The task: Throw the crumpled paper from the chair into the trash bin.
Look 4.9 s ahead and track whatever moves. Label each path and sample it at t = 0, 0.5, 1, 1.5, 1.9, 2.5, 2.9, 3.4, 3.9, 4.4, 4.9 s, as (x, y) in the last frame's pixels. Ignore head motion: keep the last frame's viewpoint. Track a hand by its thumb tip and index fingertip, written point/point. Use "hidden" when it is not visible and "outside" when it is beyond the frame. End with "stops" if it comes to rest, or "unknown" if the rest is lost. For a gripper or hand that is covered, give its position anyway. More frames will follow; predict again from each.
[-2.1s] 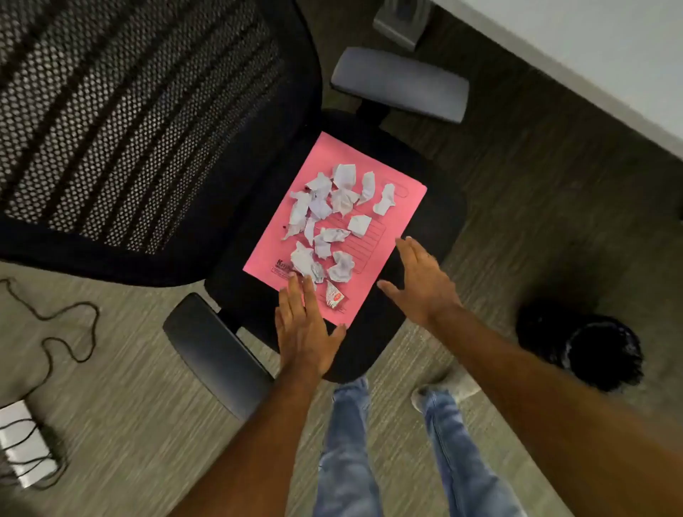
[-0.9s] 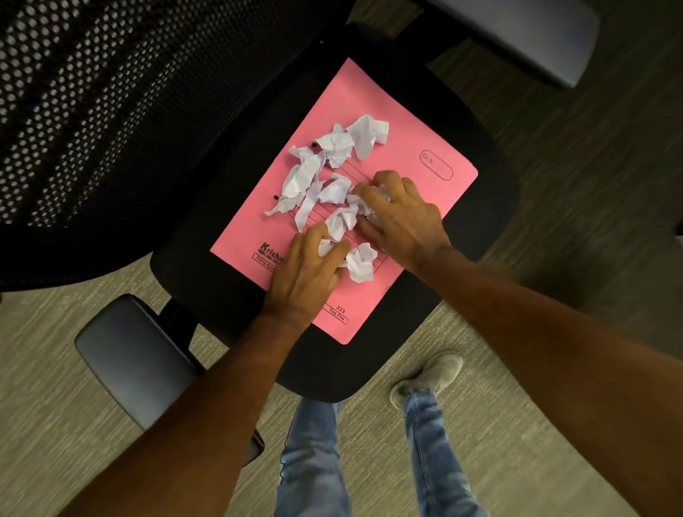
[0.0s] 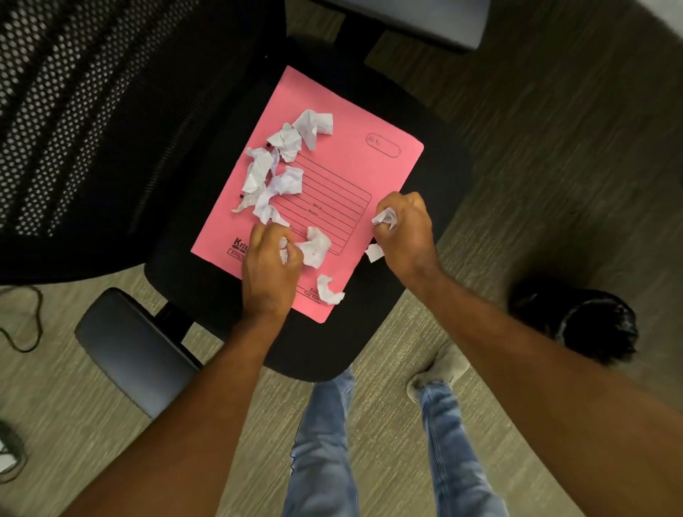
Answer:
crumpled white paper bunch with red scrap: (285, 252) (305, 244) (308, 217) (369, 197) (362, 211) (505, 297) (587, 337) (587, 329) (576, 323) (576, 323) hidden
crumpled white paper bunch: (383, 222) (357, 282) (313, 300) (362, 281) (403, 273) (570, 332) (641, 379) (618, 360) (587, 335) (587, 335) hidden
left hand: (294, 244)/(290, 239) (320, 254)/(302, 253) (322, 217)/(314, 200) (370, 199)/(364, 178) (370, 221)/(363, 220) (535, 308)/(526, 306) (626, 351)/(617, 350) (621, 342)/(612, 342) (622, 325)/(602, 320) (630, 334)/(618, 316) (601, 305)/(602, 275)
right hand: (380, 220)/(378, 218) (350, 289)/(346, 282) (325, 308)/(310, 297) (365, 287)/(360, 281) (407, 281)/(401, 275) (574, 342)/(583, 338) (646, 389)/(658, 385) (634, 371)/(632, 365) (617, 356)/(628, 349) (646, 361)/(659, 354) (630, 338)/(648, 323)

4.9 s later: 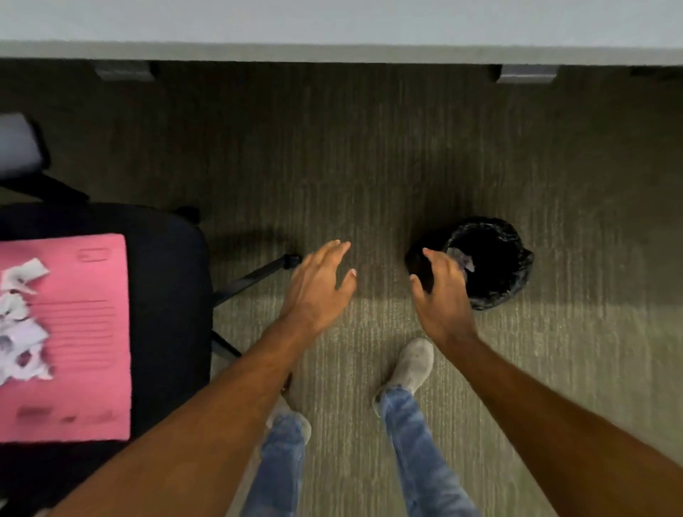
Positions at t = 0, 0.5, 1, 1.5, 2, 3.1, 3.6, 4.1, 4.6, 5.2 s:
crumpled white paper bunch: (19, 350) (19, 350) (19, 350) (25, 347) (35, 345) (153, 325) (373, 284) (480, 266) (489, 247) (488, 255)
crumpled white paper bunch: (20, 284) (20, 284) (20, 284) (26, 303) (63, 324) (224, 301) (419, 295) (516, 289) (506, 272) (500, 259)
left hand: (350, 270)/(343, 241) (112, 354)/(100, 324) (46, 370)/outside (57, 356)/outside (43, 352)/(25, 341) (169, 328)/(155, 326) (376, 290)/(372, 285) (485, 271)/(477, 262) (499, 254)/(486, 246) (485, 264)/(474, 246)
right hand: (414, 278)/(426, 251) (199, 308)/(204, 268) (24, 337)/(4, 283) (14, 350)/outside (36, 343)/(27, 322) (223, 314)/(217, 302) (414, 305)/(418, 294) (510, 298)/(515, 287) (499, 274)/(510, 263) (499, 283)/(512, 267)

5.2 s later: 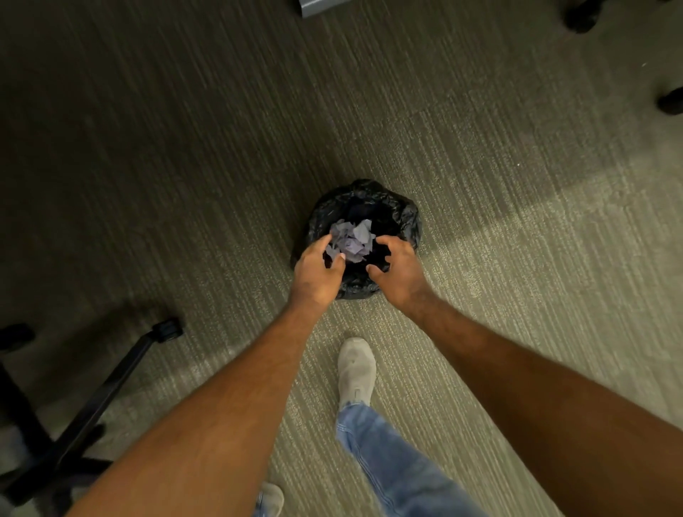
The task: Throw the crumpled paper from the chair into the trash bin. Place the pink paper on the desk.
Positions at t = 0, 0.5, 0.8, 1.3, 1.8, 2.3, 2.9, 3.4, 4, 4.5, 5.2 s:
left hand: (342, 254)/(327, 236) (236, 335)/(221, 301) (7, 477)/(1, 423) outside outside outside unknown
right hand: (369, 269)/(379, 240) (296, 337)/(304, 294) (139, 434)/(142, 381) outside outside outside unknown

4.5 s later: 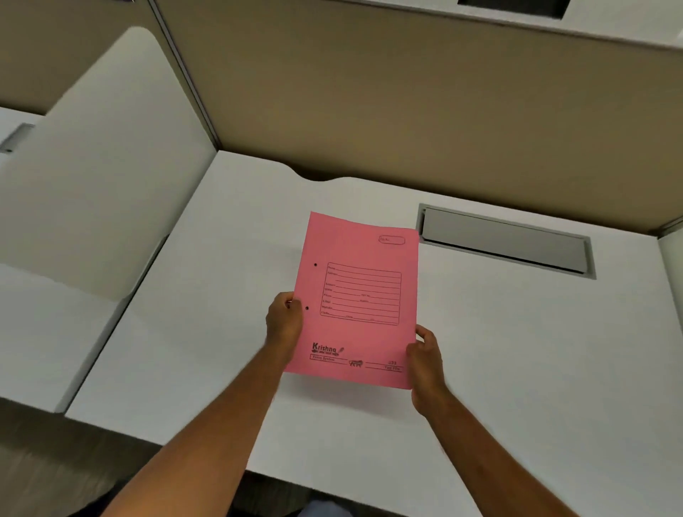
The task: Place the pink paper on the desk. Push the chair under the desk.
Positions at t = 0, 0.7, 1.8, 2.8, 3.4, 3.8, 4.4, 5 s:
pink paper folder: (355, 297) (358, 229) (361, 219) stops
left hand: (295, 298)/(301, 296) (313, 236)/(313, 228) (329, 239)/(319, 225) (348, 277)/(339, 250) (386, 400)/(373, 356) outside/(402, 481) outside outside
right hand: (410, 341)/(407, 322) (397, 260)/(397, 251) (394, 257)/(400, 243) (416, 286)/(428, 269) (468, 409)/(480, 377) outside/(522, 499) outside outside

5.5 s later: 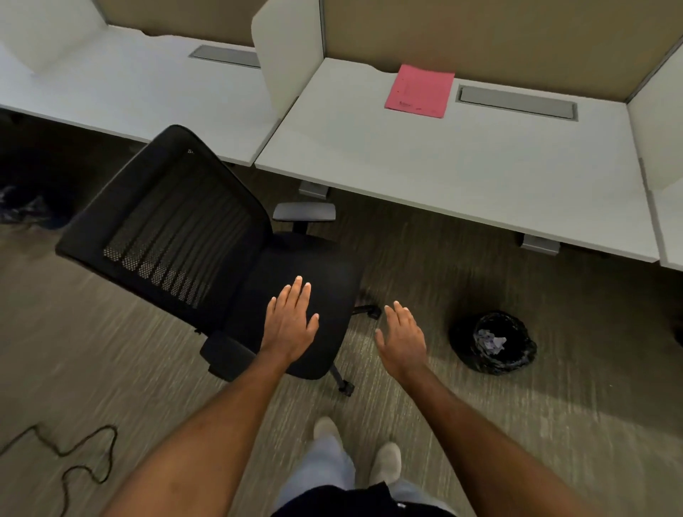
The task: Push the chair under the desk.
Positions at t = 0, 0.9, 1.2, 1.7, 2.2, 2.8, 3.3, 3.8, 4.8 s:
black mesh office chair: (235, 272) (235, 272) (180, 250) (157, 259) (139, 283) (141, 307) (177, 312) (190, 305) (230, 260)
left hand: (315, 315)/(305, 284) (118, 217)/(105, 187) (95, 207)/(96, 197) (82, 230)/(89, 225) (66, 302)/(69, 307) (67, 325)/(103, 271) (115, 367)/(144, 323) (150, 370)/(155, 336) (213, 304)/(218, 279)
right hand: (378, 329)/(390, 306) (161, 284)/(181, 262) (92, 272)/(127, 251) (79, 287)/(112, 268) (49, 314)/(126, 277) (76, 355)/(139, 316) (129, 379)/(200, 350) (172, 376)/(234, 348) (238, 307)/(283, 294)

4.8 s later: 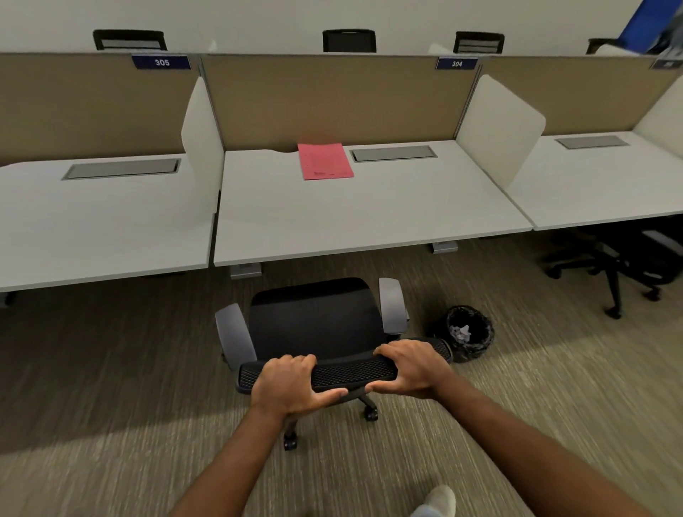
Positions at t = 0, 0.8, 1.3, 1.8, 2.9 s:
black mesh office chair: (322, 346) (358, 285) (382, 261) (385, 241) (394, 228)
left hand: (347, 390)/(312, 373) (371, 300)/(340, 294) (388, 264)/(361, 260) (390, 236)/(365, 234) (400, 221)/(373, 220)
right hand: (364, 383)/(375, 355) (386, 297)/(391, 283) (406, 258)/(408, 252) (405, 232)/(406, 228) (412, 219)/(414, 216)

